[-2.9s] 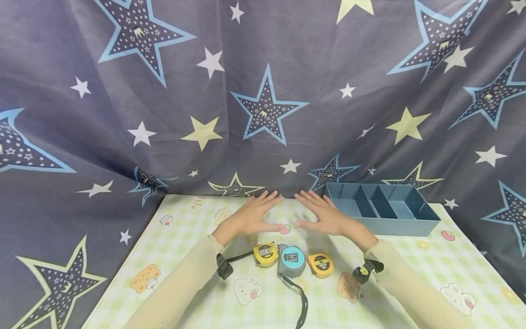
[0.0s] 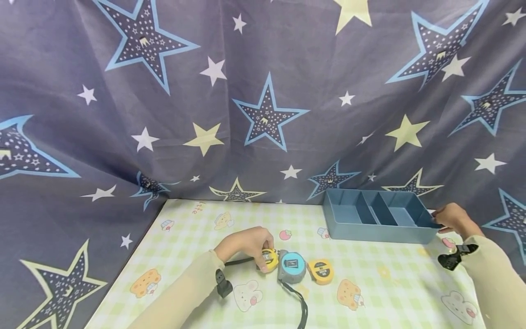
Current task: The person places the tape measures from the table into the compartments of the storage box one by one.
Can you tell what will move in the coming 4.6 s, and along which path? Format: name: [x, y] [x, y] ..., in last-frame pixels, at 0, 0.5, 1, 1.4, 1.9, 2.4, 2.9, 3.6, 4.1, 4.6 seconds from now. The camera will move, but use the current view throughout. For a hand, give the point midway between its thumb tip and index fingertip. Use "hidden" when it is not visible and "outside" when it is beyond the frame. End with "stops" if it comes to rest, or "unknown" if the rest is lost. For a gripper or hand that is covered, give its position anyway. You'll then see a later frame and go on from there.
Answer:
blue compartment storage box: hidden hidden [355, 215] [342, 214] [326, 214] [309, 213] [296, 214] [289, 214] [289, 214] [285, 216]

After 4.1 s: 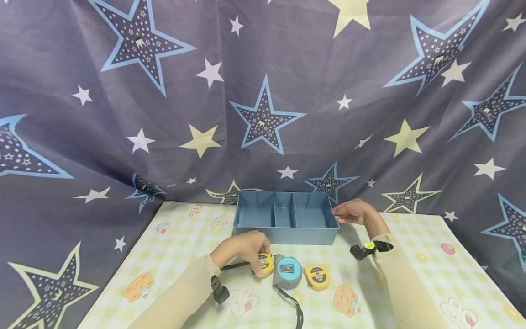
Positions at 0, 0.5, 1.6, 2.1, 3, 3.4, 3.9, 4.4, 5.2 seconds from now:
yellow tape measure with black strap: [263, 264] [263, 265] [264, 264] [263, 265] [258, 258] [257, 248] [259, 227] [262, 210] [260, 184]
left hand: [257, 265] [257, 266] [259, 267] [258, 267] [255, 260] [254, 251] [257, 229] [260, 210] [258, 183]

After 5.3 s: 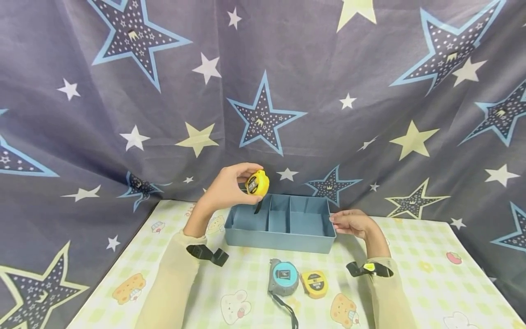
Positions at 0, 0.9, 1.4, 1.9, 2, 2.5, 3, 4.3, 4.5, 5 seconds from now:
yellow tape measure with black strap: [257, 185] [257, 181] [257, 185] [259, 189] [259, 189] [259, 192] [257, 194] [255, 199] stops
left hand: [256, 184] [255, 180] [255, 184] [256, 188] [257, 189] [256, 192] [254, 194] [252, 199] stops

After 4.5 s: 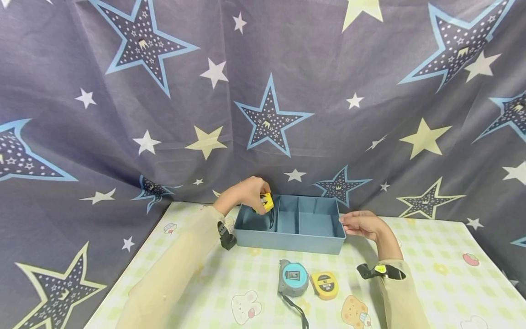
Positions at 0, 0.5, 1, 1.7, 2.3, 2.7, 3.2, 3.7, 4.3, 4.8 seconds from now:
yellow tape measure with black strap: [264, 201] [264, 203] [263, 204] [264, 207] [263, 208] [261, 209] [259, 212] [258, 214] stops

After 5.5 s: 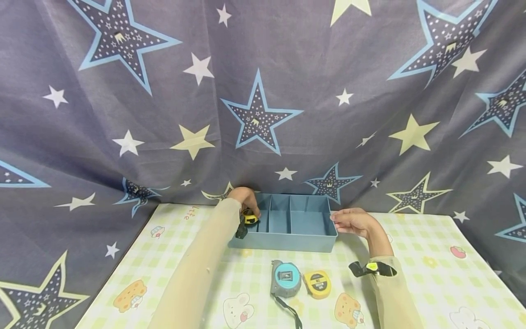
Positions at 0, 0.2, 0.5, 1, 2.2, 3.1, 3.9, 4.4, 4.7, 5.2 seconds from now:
left hand: [248, 211] [248, 212] [248, 212] [247, 214] [244, 216] [253, 210] [295, 215] [313, 247] [320, 256] [323, 272]

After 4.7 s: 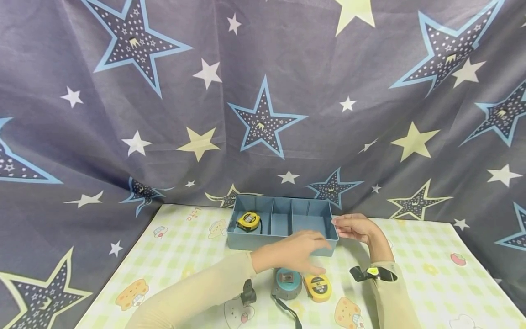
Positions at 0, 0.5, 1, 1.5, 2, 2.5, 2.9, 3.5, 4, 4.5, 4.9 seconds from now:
left hand: [321, 258] [324, 274] [320, 286] [318, 289] [315, 290] [315, 290] [316, 289] [316, 290] [316, 291] [316, 291] [320, 296]

